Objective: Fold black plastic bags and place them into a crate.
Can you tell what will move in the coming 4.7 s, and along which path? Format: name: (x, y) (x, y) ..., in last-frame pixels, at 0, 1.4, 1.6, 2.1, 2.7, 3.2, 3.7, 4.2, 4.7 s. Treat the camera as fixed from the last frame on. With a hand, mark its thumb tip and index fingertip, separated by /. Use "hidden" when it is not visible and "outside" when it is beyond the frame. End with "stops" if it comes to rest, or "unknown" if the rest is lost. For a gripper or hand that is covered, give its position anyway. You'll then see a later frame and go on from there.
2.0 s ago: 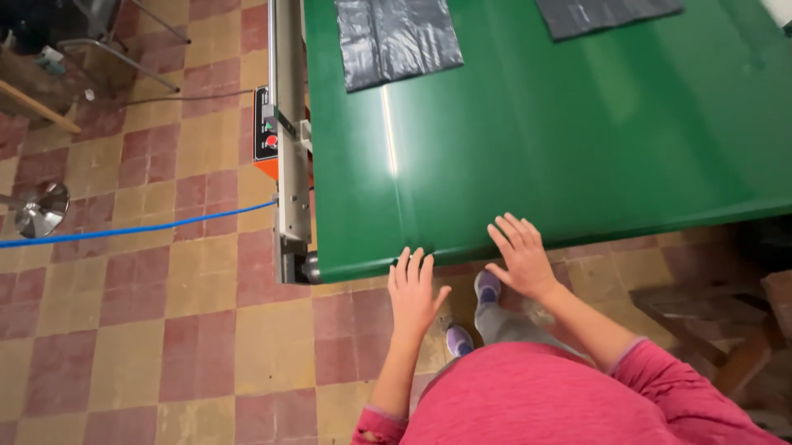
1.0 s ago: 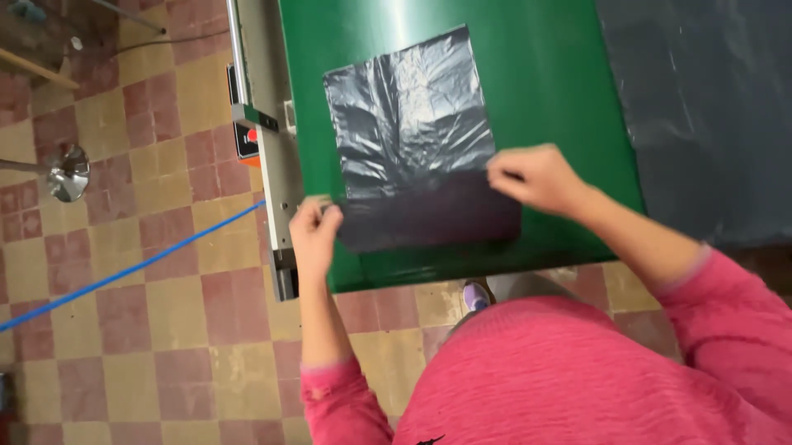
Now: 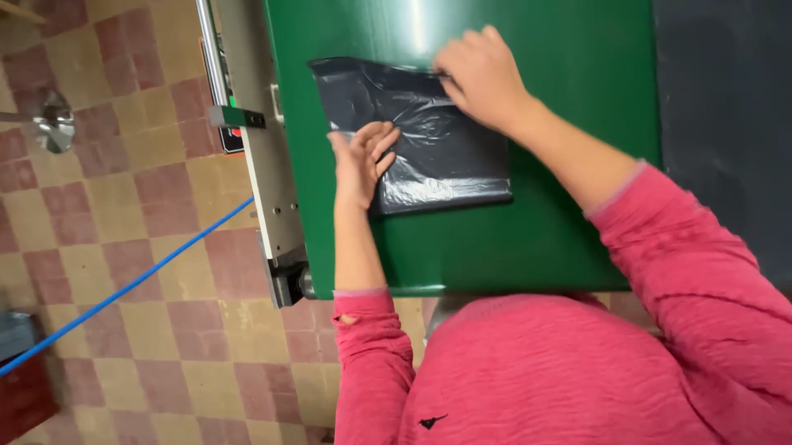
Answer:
black plastic bag: (423, 138) (448, 127) (443, 154) (427, 147) stops
black plastic bag: (730, 124) (730, 124) (730, 124) outside outside outside outside outside outside
left hand: (341, 134)/(379, 125) (420, 149)/(404, 157) (443, 161)/(416, 159) (763, 240)/outside outside outside outside (714, 64)/(715, 26) outside
right hand: (449, 85)/(450, 75) (483, 149)/(484, 153) (546, 217)/(549, 225) (789, 225)/(780, 209) outside outside outside outside outside/(787, 89)

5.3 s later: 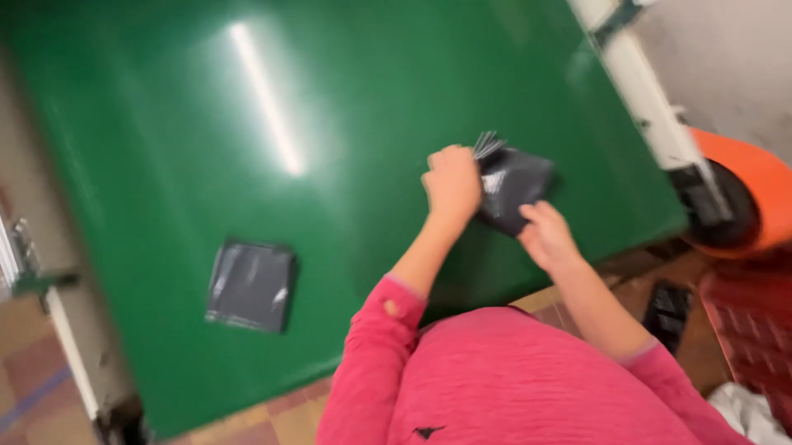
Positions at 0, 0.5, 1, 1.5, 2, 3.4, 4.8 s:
black plastic bag: (251, 286) (251, 286) (343, 242) (361, 261) (521, 274) hidden hidden
black plastic bag: (510, 185) (313, 256) (312, 264) (328, 298) (593, 326) hidden hidden
black plastic bag: hidden hidden hidden outside outside outside (179, 254)
left hand: (474, 167)/(466, 164) (274, 256)/(259, 249) (290, 246)/(259, 231) (316, 294)/(313, 278) (441, 320)/(437, 301) (338, 344)/(322, 316) (49, 221)/(42, 218)
right hand: (524, 207)/(521, 196) (350, 268)/(352, 247) (338, 267)/(337, 243) (342, 289)/(338, 240) (599, 323)/(623, 313) (629, 328)/(645, 320) (164, 187)/(162, 167)

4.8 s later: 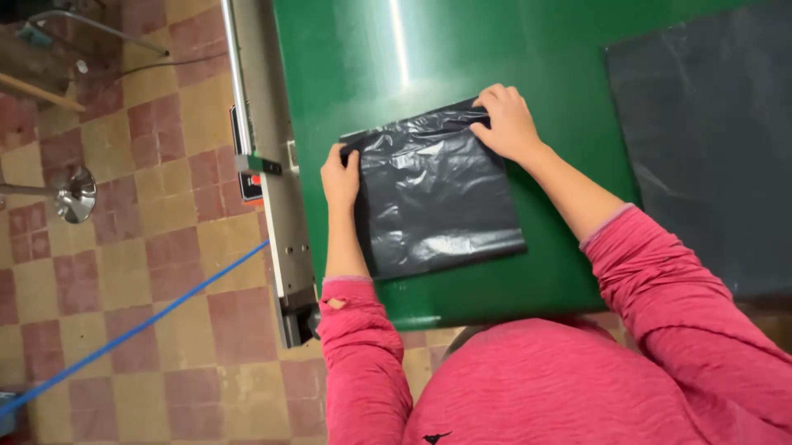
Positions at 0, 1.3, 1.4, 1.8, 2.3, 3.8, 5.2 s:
black plastic bag: (433, 195) (472, 197) (477, 220) (472, 212) (437, 207) stops
black plastic bag: (712, 148) (712, 148) (712, 148) (712, 148) (682, 156) (650, 89) (695, 110)
left hand: (355, 148)/(347, 144) (429, 272)/(427, 261) (456, 288)/(451, 282) (455, 225)/(450, 238) (648, 307)/(675, 285) outside/(603, 6) (757, 89)/(742, 124)
right hand: (473, 124)/(478, 103) (490, 266)/(476, 248) (486, 293)/(473, 278) (519, 243)/(512, 238) (658, 304)/(644, 288) outside (774, 161)/(765, 146)

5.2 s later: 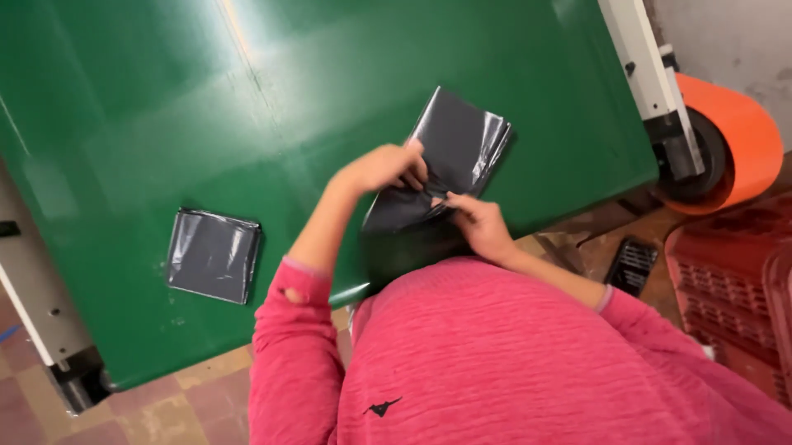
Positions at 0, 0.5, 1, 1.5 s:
black plastic bag: (214, 255) (214, 255) (214, 255) (273, 228)
black plastic bag: (443, 161) (467, 176) (238, 229) (220, 237)
left hand: (413, 151)/(419, 180) (432, 156)/(423, 154) (198, 221)/(184, 215) (204, 210)/(182, 196)
right hand: (452, 212)/(443, 200) (483, 194)/(475, 180) (284, 227)/(285, 210) (234, 232)/(244, 211)

